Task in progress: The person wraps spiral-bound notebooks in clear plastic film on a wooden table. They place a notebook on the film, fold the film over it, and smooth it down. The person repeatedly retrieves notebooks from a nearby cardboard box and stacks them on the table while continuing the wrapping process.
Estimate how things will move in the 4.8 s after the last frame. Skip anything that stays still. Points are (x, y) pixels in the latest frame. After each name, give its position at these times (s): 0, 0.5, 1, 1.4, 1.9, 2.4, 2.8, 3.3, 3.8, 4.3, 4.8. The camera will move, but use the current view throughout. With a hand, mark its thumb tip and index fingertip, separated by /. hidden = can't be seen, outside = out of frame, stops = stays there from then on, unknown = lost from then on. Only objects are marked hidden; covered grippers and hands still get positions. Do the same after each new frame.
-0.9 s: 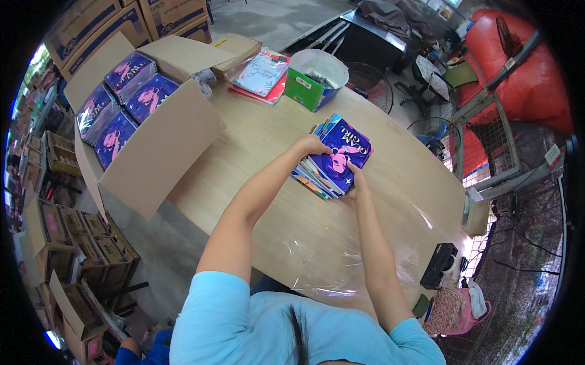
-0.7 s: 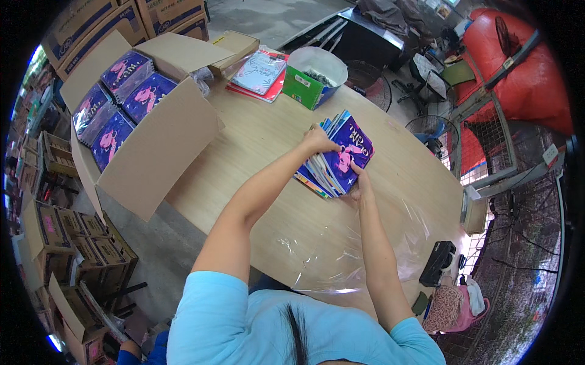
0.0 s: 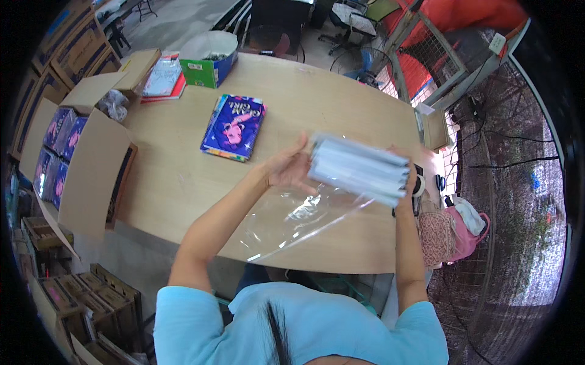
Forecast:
stack of spiral notebooks with blue-pink back cover: (358, 170) (382, 172) (360, 212) (352, 219) (355, 218) (333, 215) stops
clear plastic film sheet: (315, 199) (310, 188) (325, 199) (325, 199) (325, 199) (325, 199) (325, 199) (327, 211) (333, 216) (333, 210) (333, 206)
left hand: (310, 149)/(324, 165) (343, 241)/(350, 230) (349, 236)/(325, 188) (340, 235)/(325, 192) (339, 226)/(322, 207) (309, 226)/(318, 231) (307, 226)/(317, 227) (271, 272)/(288, 258) (283, 231)/(288, 228) (288, 204)/(288, 202) (336, 261)/(346, 239)
right hand: (378, 173)/(389, 149) (391, 188)/(403, 171) (358, 235)/(374, 201) (350, 238)/(370, 211) (370, 212)/(373, 202) (325, 191)/(338, 191) (323, 193)/(335, 192) (311, 273)/(313, 251) (377, 256)/(375, 249) (377, 235)/(380, 230) (378, 216)/(381, 212)

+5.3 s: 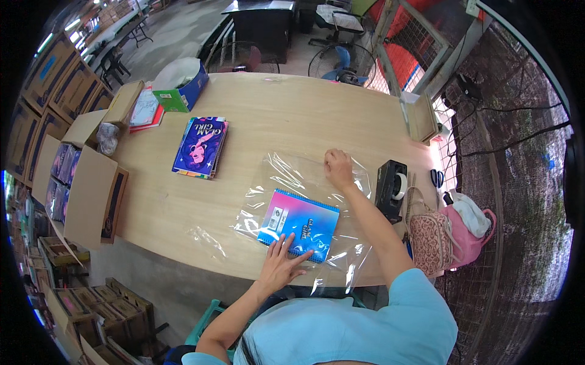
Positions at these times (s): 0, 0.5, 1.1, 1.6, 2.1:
left hand: (305, 273)/(313, 252) (303, 266)/(303, 240) stops
right hand: (326, 163)/(326, 159) (326, 158)/(325, 154) (323, 162)/(318, 160) (325, 166)/(327, 161) (318, 151)/(320, 136)

